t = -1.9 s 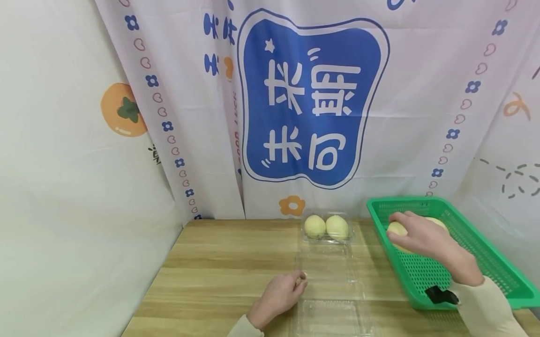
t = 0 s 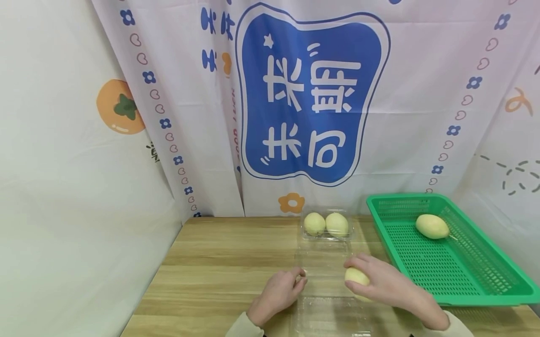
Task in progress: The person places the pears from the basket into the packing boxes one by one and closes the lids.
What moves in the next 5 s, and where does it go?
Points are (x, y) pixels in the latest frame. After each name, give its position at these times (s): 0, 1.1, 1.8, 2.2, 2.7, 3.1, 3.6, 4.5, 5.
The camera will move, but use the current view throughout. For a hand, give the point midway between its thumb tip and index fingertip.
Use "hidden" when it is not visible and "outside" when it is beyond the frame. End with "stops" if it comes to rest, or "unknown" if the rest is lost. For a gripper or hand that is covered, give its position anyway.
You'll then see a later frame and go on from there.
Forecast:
yellow pear: (359, 283) (339, 303) (339, 310) (338, 309) (341, 310) (342, 307) stops
right hand: (337, 276) (317, 296) (315, 302) (315, 303) (319, 300) (323, 294) (327, 274) (353, 235) (374, 211)

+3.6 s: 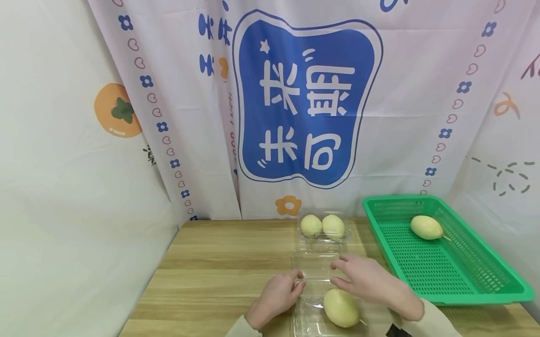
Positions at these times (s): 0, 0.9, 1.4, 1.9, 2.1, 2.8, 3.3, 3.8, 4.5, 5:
right hand: (324, 275) (349, 236) (369, 212) (385, 205) (390, 205) (403, 211) (406, 215) (408, 219) (406, 221) (400, 227)

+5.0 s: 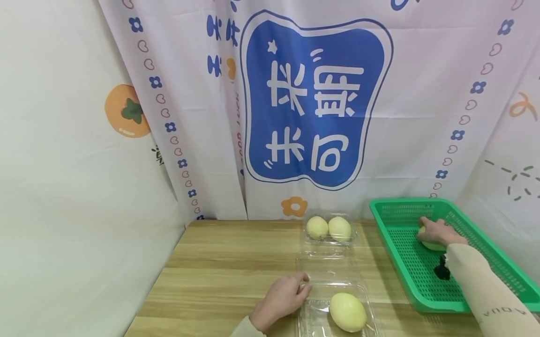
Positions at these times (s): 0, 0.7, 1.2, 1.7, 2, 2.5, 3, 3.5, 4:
yellow pear: (433, 240) (433, 243) (435, 240) (430, 232) (426, 227) (420, 223) (415, 225) (411, 227) (405, 235)

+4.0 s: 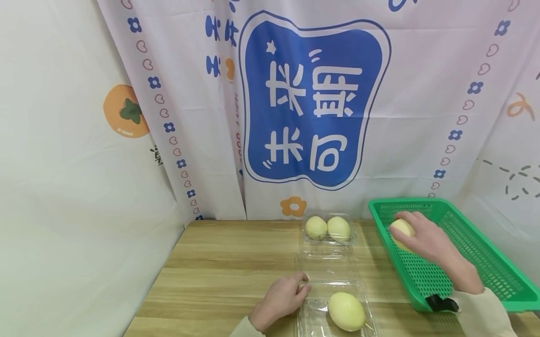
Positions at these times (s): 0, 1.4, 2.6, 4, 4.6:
yellow pear: (403, 234) (358, 269) (323, 304) (313, 312) (314, 314)
right hand: (383, 223) (336, 260) (301, 297) (293, 313) (295, 315)

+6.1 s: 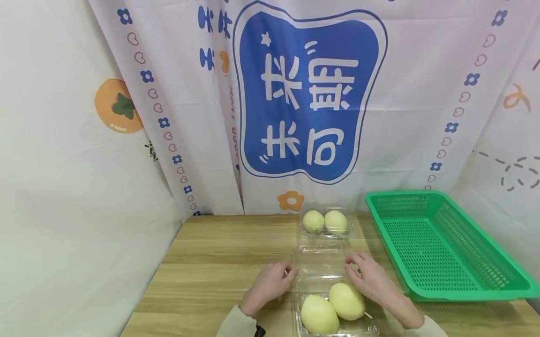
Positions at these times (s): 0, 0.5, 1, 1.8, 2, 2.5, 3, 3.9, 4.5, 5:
clear plastic clamshell box: (333, 308) (333, 308) (334, 309) (337, 313) (338, 315) (338, 316) (337, 310) (333, 292) stops
left hand: (288, 274) (288, 278) (291, 279) (295, 283) (296, 285) (297, 284) (297, 279) (295, 263) (293, 260) (289, 260)
right hand: (337, 263) (340, 264) (341, 265) (346, 267) (346, 268) (348, 274) (353, 269) (350, 259) stops

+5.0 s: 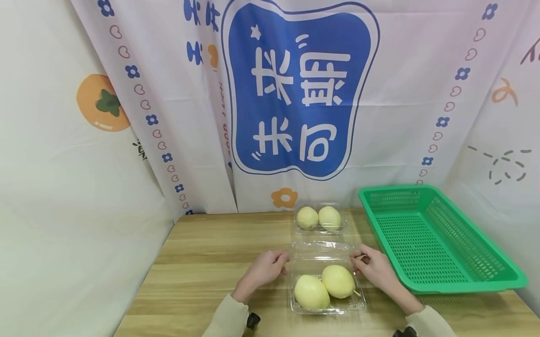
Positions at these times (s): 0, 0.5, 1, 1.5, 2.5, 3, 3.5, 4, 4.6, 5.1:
yellow pear: (338, 281) (338, 281) (338, 281) (338, 281) (335, 280) (333, 279) (333, 280) (332, 274) (332, 268) (331, 264)
yellow pear: (312, 293) (312, 293) (312, 293) (312, 293) (309, 293) (309, 293) (308, 294) (307, 286) (307, 279) (307, 274)
clear plastic clamshell box: (327, 286) (327, 285) (326, 285) (327, 285) (323, 285) (322, 285) (321, 285) (321, 280) (320, 273) (320, 268)
left hand: (282, 258) (282, 258) (285, 263) (285, 266) (282, 285) (283, 302) (283, 302) (283, 296) (284, 289) (284, 284)
right hand: (343, 258) (343, 261) (347, 260) (344, 261) (345, 274) (343, 272) (346, 275) (345, 275) (343, 270) (342, 266)

